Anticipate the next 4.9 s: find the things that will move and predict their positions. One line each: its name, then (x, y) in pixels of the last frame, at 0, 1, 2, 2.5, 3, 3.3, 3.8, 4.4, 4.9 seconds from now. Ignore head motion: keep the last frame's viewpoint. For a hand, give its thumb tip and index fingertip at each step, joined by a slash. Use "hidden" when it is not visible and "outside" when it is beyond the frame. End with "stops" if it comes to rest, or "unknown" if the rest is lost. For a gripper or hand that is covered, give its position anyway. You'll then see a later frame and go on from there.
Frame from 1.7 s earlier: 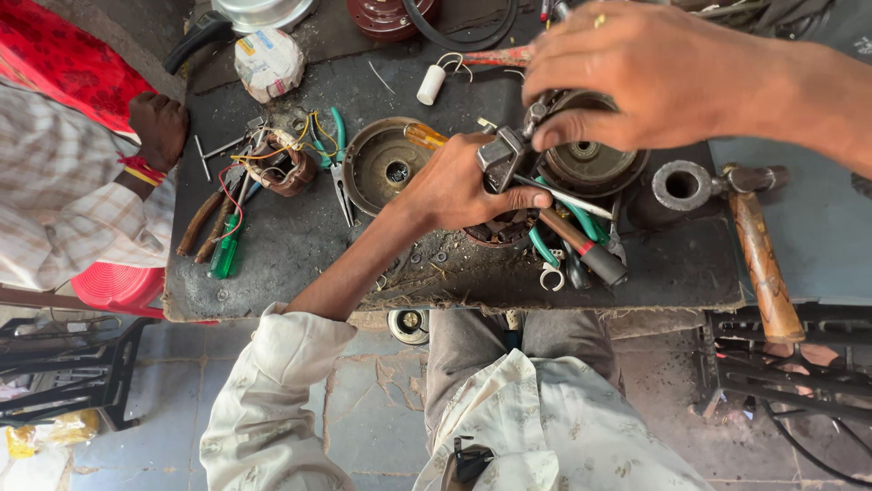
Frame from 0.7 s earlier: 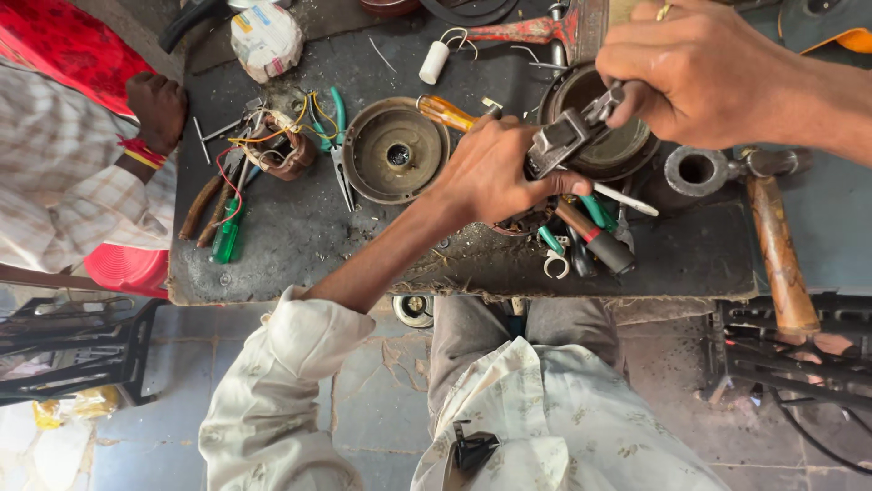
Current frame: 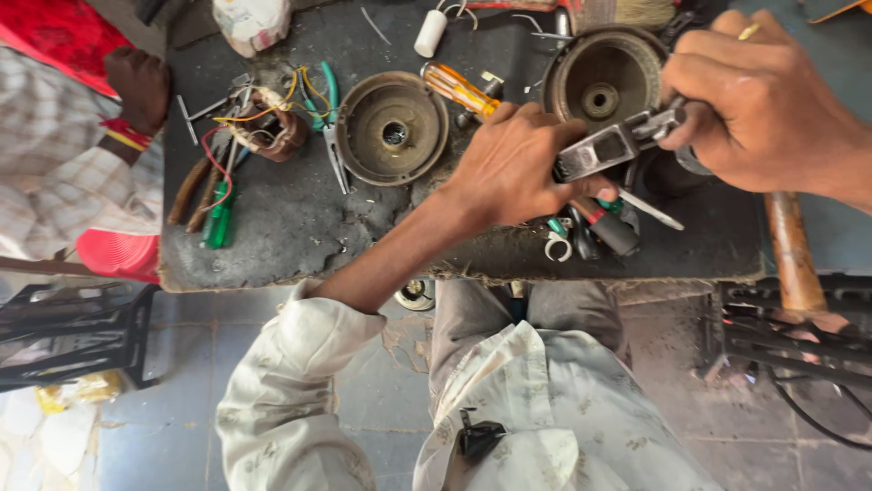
metal bearing puller with T-handle: (606, 147) (563, 185) (511, 150) (514, 144) (511, 188) (528, 214) (548, 254) (557, 233) (571, 231)
orange-handled screwdriver: (463, 91) (417, 143) (392, 170) (399, 146) (432, 106) (451, 87) (486, 92) (480, 86) (481, 93)
left hand: (606, 196)/(584, 129) (572, 205)/(541, 151) (545, 170)/(497, 121) (565, 187)/(511, 121) (557, 232)/(554, 160) (560, 257)/(578, 178) (512, 247)/(555, 195) (520, 239)/(564, 182) (527, 242)/(553, 190)
right hand: (656, 128)/(689, 104) (590, 173)/(640, 150) (573, 162)/(591, 131) (609, 135)/(600, 114) (571, 186)/(492, 150) (588, 189)/(502, 133) (596, 224)/(539, 153) (614, 230)/(561, 130) (627, 228)/(593, 133)

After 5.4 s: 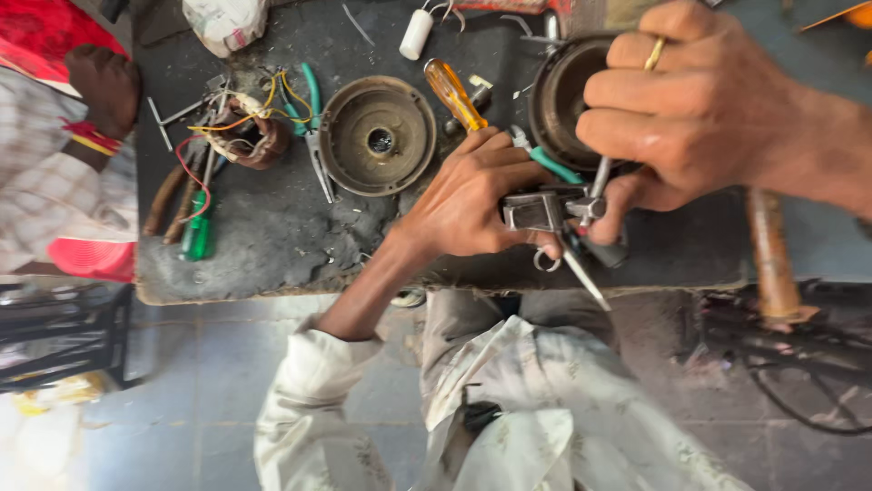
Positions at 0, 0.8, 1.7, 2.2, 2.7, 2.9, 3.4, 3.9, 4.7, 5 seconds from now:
metal bearing puller with T-handle: (548, 210) (537, 240) (525, 123) (493, 108) (509, 123) (491, 136) (499, 209) (513, 231) (528, 220) (533, 215)
orange-handled screwdriver: (455, 97) (449, 109) (450, 99) (441, 94) (436, 103) (434, 102) (460, 108) (495, 102) (501, 100) (469, 87)
round motor stator with shaft: hidden hidden (504, 202) (497, 197) (491, 214) (486, 214) hidden hidden hidden hidden
left hand: (551, 265)/(553, 191) (546, 264)/(546, 201) (547, 185)/(519, 120) (528, 189)/(521, 106) (537, 207)/(527, 111) (532, 215)/(529, 119) (543, 260)/(547, 189) (516, 262)/(555, 209) (521, 251)/(536, 218) (527, 260)/(542, 193)
right hand: (591, 235)/(627, 143) (574, 237)/(577, 175) unknown

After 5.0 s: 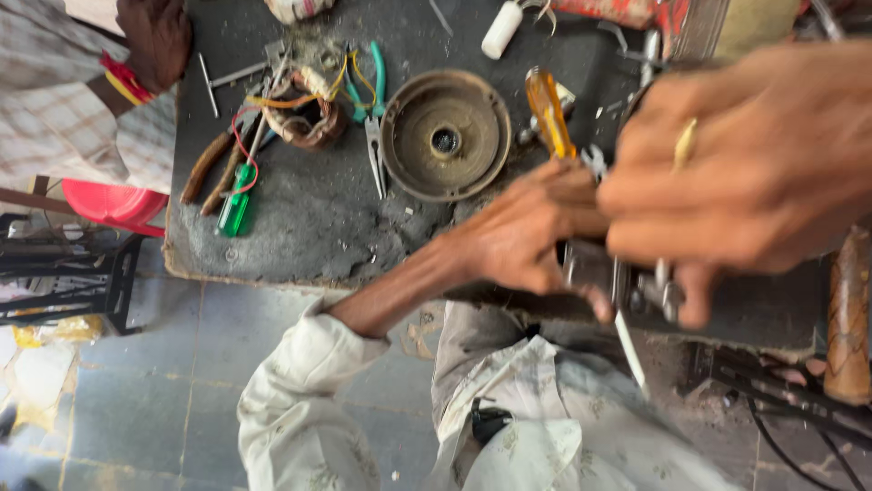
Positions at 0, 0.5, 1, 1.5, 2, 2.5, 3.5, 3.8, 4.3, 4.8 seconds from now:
metal bearing puller with T-handle: (610, 276) (634, 276) (625, 259) (627, 242) (615, 222) (596, 241) (666, 175) (663, 181) (655, 205) (662, 222)
orange-handled screwdriver: (550, 117) (556, 140) (536, 142) (534, 137) (524, 144) (522, 144) (427, 232) (409, 252) (456, 312) (468, 275)
round motor stator with shaft: hidden hidden hidden (559, 283) (557, 277) (558, 282) (583, 274) (579, 275) (580, 283) (574, 293)
left hand: (590, 317)/(612, 243) (620, 335)/(637, 243) (617, 330)/(628, 238) (618, 309)/(623, 216) (617, 292)/(616, 213) (601, 280)/(602, 202) (628, 242)/(597, 161) (580, 220)/(605, 176) (630, 246)/(639, 174) (651, 283)/(631, 206)
right hand: (659, 298)/(665, 213) (666, 301)/(740, 232) (684, 301)/(723, 167) (680, 293)/(727, 162) (665, 346)/(641, 299) (661, 365)/(639, 310) (801, 198)/(791, 152) (796, 180)/(765, 134) (715, 203)/(721, 171) (653, 257)/(658, 207)

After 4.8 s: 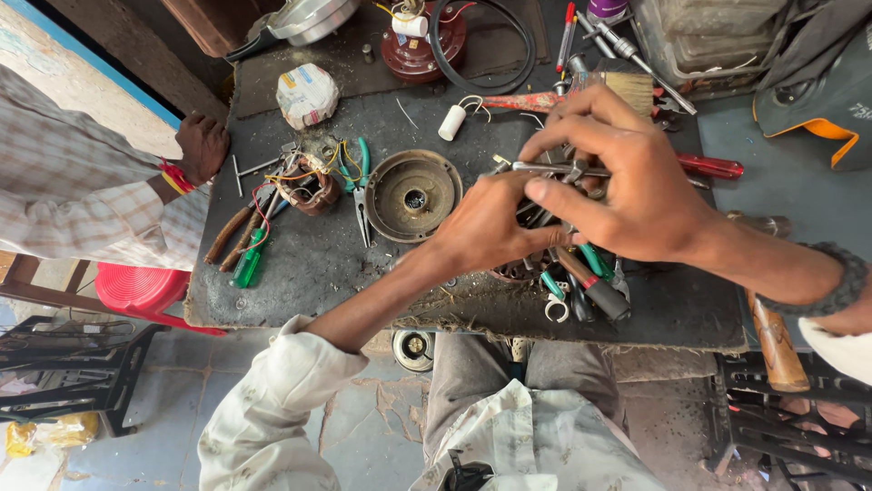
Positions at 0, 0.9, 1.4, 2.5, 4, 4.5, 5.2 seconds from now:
metal bearing puller with T-handle: (556, 184) (552, 258) (545, 256) (551, 215) (532, 219) (528, 235) (561, 351)
orange-handled screwdriver: (434, 254) (448, 193) (488, 173) (499, 169) (481, 179) (486, 180) (550, 209)
left hand: (569, 242)/(550, 194) (547, 289)/(564, 232) (562, 298)/(570, 239) (577, 271)/(562, 231) (566, 265)/(560, 225) (556, 278)/(560, 229) (534, 359)/(592, 322)
right hand: (538, 191)/(534, 158) (558, 295)/(534, 202) (586, 269)/(591, 202) (604, 220)/(601, 192) (621, 184)/(577, 150) (595, 241)/(503, 257) (600, 330)/(553, 349)

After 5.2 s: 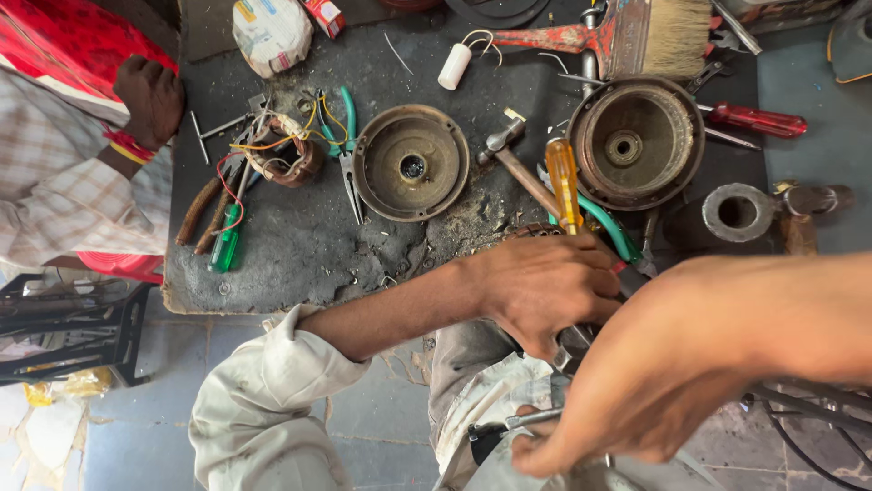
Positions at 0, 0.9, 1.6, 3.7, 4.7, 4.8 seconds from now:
metal bearing puller with T-handle: (572, 355) hidden (571, 306) (513, 179) (518, 211) (520, 274)
orange-handled screwdriver: (564, 183) (586, 184) (559, 170) hidden hidden (506, 172)
round motor stator with shaft: (534, 237) hidden hidden (509, 259) (510, 276) hidden
left hand: (541, 352)/(606, 313) (552, 349)/(605, 303) (564, 341)/(596, 287) (556, 225)/(533, 169) (560, 240)/(560, 204) (570, 277)/(589, 238)
right hand: (620, 349)/(565, 364) (658, 337)/(617, 410) (622, 322)/(567, 317) (576, 183)/(612, 161) (588, 223)/(502, 221) (610, 267)/(513, 258)

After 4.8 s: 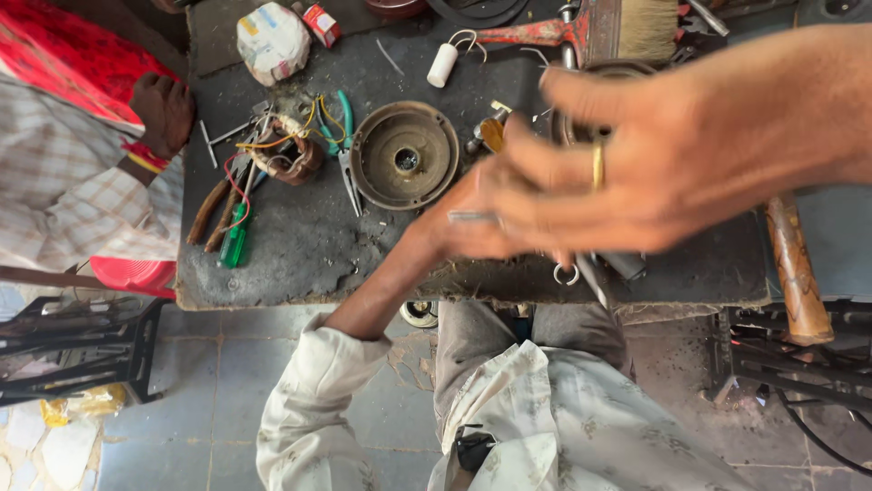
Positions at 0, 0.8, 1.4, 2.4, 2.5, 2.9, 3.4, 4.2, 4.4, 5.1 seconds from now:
metal bearing puller with T-handle: (507, 222) (572, 223) (544, 139) (498, 156) (501, 159) (516, 173) (536, 245) (583, 253) (591, 254) (546, 190)
orange-handled screwdriver: (492, 134) (525, 98) hidden hidden hidden hidden hidden (536, 128) (535, 133) (470, 125)
round motor stator with shaft: hidden hidden (519, 220) (495, 229) (497, 234) (507, 238) hidden hidden hidden hidden
left hand: (555, 227)/(574, 193) (586, 199)/(634, 180) (563, 197)/(557, 168) (532, 212)/(506, 170) (530, 211)/(509, 164) (547, 220)/(530, 173) (545, 270)/(559, 218) (558, 292)/(593, 239) (565, 291)/(590, 234) (566, 219)/(547, 163)
right hand: (585, 201)/(494, 193) (622, 230)/(581, 161) (568, 151)/(644, 131) (614, 130)/(635, 109) (605, 125)/(629, 102) (577, 140)/(592, 135) (598, 257)/(522, 246) (599, 233)/(569, 171) (600, 237)/(579, 162) (560, 218)/(633, 160)

